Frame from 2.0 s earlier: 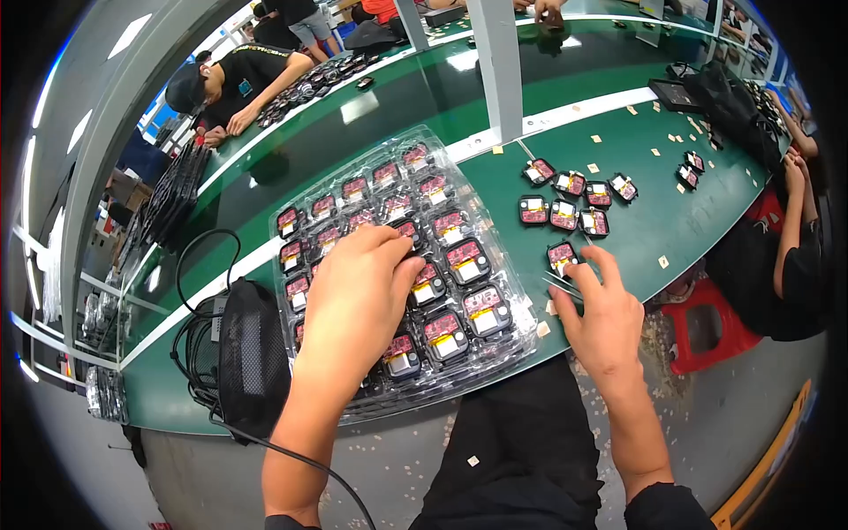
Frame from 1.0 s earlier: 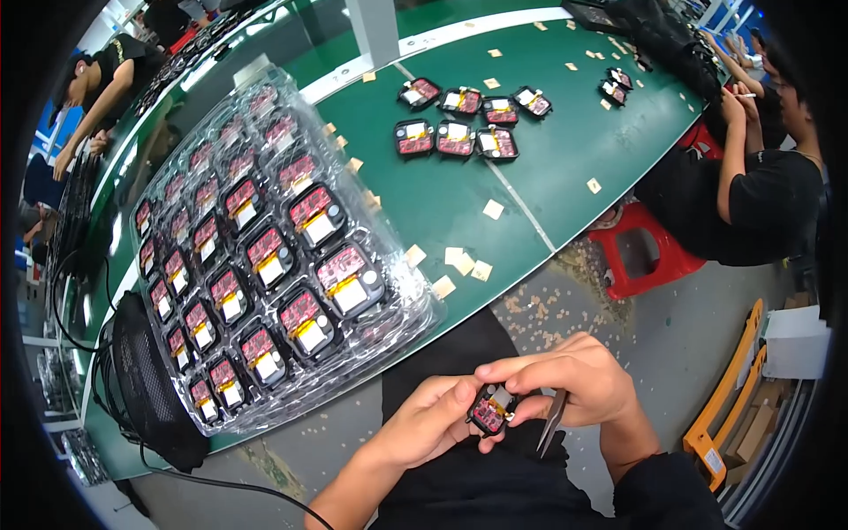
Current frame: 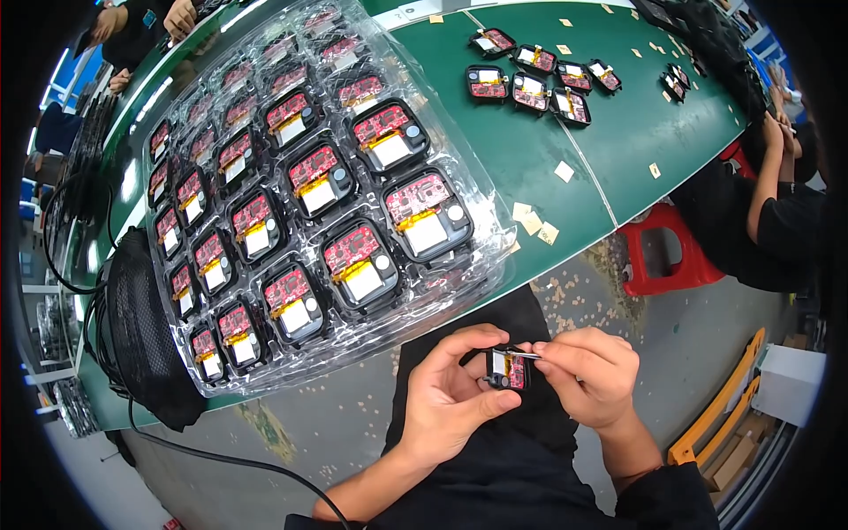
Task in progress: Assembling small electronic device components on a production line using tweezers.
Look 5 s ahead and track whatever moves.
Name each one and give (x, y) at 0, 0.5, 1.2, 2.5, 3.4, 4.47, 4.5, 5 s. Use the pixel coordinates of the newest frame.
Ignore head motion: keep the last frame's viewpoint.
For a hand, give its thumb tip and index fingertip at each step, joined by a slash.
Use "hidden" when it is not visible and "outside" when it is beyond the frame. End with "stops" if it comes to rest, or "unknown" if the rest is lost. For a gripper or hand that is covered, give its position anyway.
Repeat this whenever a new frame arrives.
metal tweezers: (522, 354) (526, 352) (521, 351) hidden (427, 218) (433, 209) (432, 210) (488, 300)
black module with red circuit board: (506, 368) (508, 370) (510, 368) (343, 84) (356, 83) stops
left hand: (515, 403)/(495, 337) (519, 402)/(502, 340) (528, 397)/(498, 339) (533, 428)/(515, 414) (513, 408)/(511, 394) (537, 413)/(544, 392) (538, 413)/(545, 393) (529, 405)/(529, 386)
right hand: (534, 360)/(541, 347) (537, 358)/(542, 347) (535, 359)/(539, 348) (450, 83)/(385, 83) (512, 194)/(420, 168) (540, 231)/(429, 162) (540, 230)/(432, 161) (501, 288)/(452, 230)

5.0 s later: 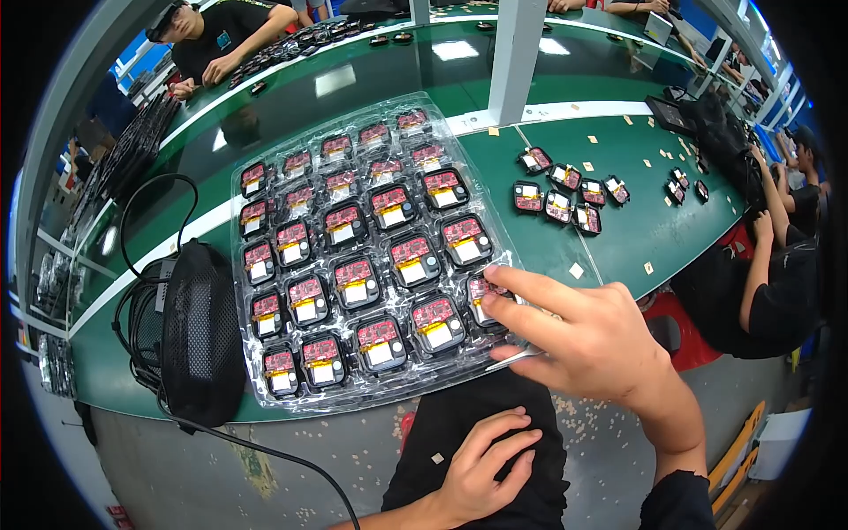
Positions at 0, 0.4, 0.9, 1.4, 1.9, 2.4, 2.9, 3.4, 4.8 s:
metal tweezers: (514, 358) (515, 378) (527, 385) (528, 389) (532, 385) (529, 389) (534, 390) (565, 383) (589, 328)
black module with red circuit board: (486, 299) (489, 319) (489, 299) (488, 304) (484, 299) (483, 300) (483, 301) (489, 302) (493, 305)
left hand: (531, 450)/(533, 432) (531, 451)/(538, 429) (528, 450)/(536, 428) (531, 450)/(537, 428) (478, 416)/(490, 405) (475, 357)/(466, 344) (472, 357)/(466, 345) (477, 360)/(475, 349) (487, 348)/(496, 326)
right hand: (522, 351)/(497, 306) (513, 351)/(488, 309) (506, 342)/(508, 316) (516, 348)/(506, 322) (545, 343)/(501, 312) (538, 343)/(504, 315) (549, 359)/(503, 317) (546, 334)/(509, 316) (548, 317)/(542, 299)

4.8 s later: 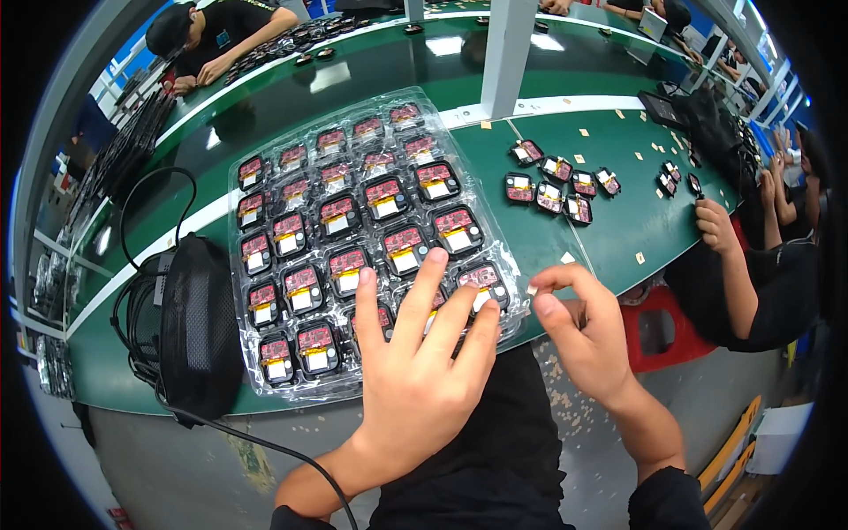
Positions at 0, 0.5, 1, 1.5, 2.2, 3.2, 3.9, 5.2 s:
metal tweezers: (580, 315) (562, 295) (557, 299) (591, 254) hidden (508, 397) stops
black module with red circuit board: (578, 209) (578, 209) (578, 209) (578, 209) (521, 401) (491, 410) stops
left hand: (480, 336)/(488, 313) (484, 323)/(488, 309) (488, 329)/(482, 320) (471, 357)/(499, 319) (518, 430)/(501, 360) (484, 431)/(482, 379) (487, 435)/(486, 382) (493, 430)/(491, 380)
right hand: (540, 305)/(534, 287) (512, 303)/(523, 316) (512, 309)/(519, 319) (576, 242)/(586, 229) (525, 431)/(552, 393) (524, 404)/(528, 397) stops

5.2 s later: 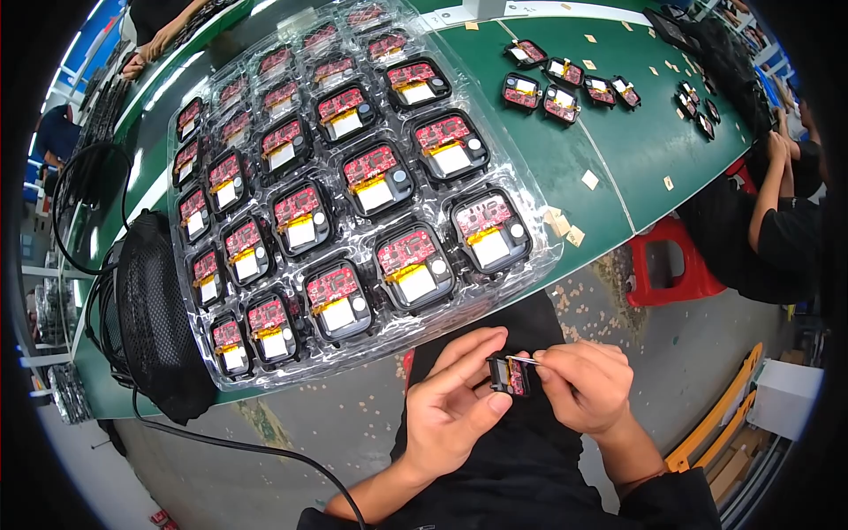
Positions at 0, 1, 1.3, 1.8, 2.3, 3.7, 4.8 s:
metal tweezers: (526, 359) (573, 330) (598, 178) (568, 152) (567, 161) (524, 402) (512, 378)
black module with red circuit board: (510, 376) (513, 404) (491, 466) (204, 166) hidden (220, 133) (220, 133)
black module with red circuit board: (560, 105) (560, 105) (560, 105) (565, 119) (562, 131) (490, 406) (496, 399)
left hand: (510, 400)/(503, 335) (508, 434)/(508, 363) (491, 493)/(486, 438) (232, 164)/(206, 151) (246, 181)/(237, 132) (493, 432)/(485, 365) (502, 426)/(487, 363)
right hand: (537, 364)/(543, 355) (571, 337)/(574, 323) (588, 192)/(601, 149) (563, 157)/(581, 135) (553, 160)/(579, 142) (518, 409)/(531, 383) (524, 381)/(531, 372)

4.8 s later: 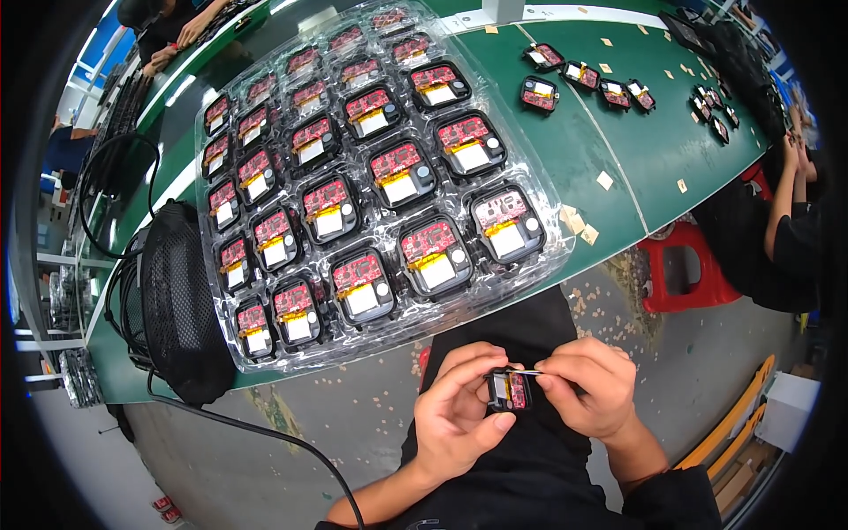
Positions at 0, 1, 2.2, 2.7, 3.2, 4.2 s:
metal tweezers: (526, 372) (513, 388) (558, 154) (633, 390) (535, 366) (506, 363)
black module with red circuit board: (509, 391) (480, 417) (258, 81) (249, 88) stops
black module with red circuit board: (538, 94) (538, 94) (560, 141) (573, 355) (483, 382) (487, 378)
left hand: (513, 419)/(502, 356) (484, 445)/(469, 382) (281, 119)/(261, 78) (533, 463)/(506, 407) (487, 410)/(479, 344) (499, 401)/(484, 345)
right hand: (537, 376)/(544, 367) (532, 377)/(540, 367) (551, 166)/(572, 154) (554, 388)/(613, 331) (515, 395)/(534, 356) (517, 368)/(524, 362)

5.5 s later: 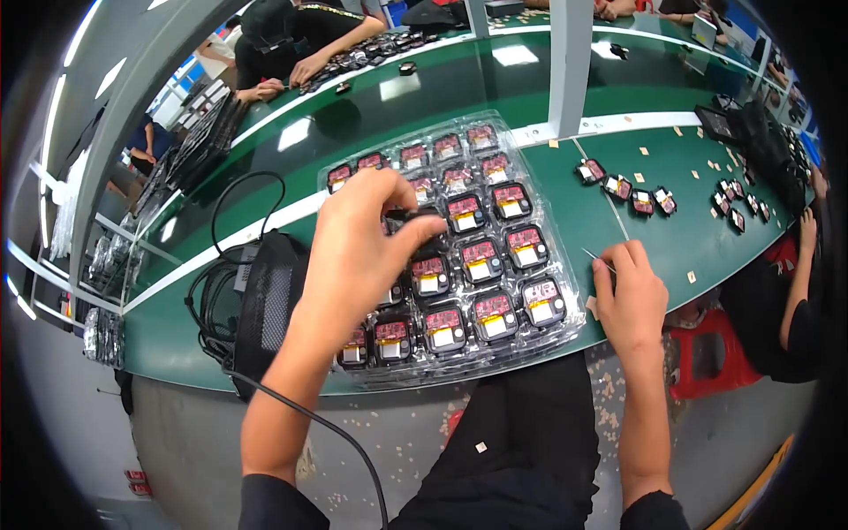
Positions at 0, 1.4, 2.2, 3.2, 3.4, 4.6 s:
metal tweezers: (599, 260) (640, 323) (546, 410) (537, 414) (540, 412) (641, 304)
black module with red circuit board: (401, 212) (411, 186) stops
black module with red circuit board: (643, 203) (619, 296) (519, 413) (520, 415) (521, 415) (510, 436)
left hand: (434, 224)/(400, 210) (567, 469)/(575, 443) (516, 443)/(511, 396) (524, 441)/(515, 396) (525, 441)/(516, 396) (507, 477)/(493, 415)
right hand: (600, 265)/(605, 265) (610, 324)/(634, 301) (549, 419)/(559, 405) (545, 420)/(552, 414) (546, 416)/(553, 408) (630, 306)/(638, 290)

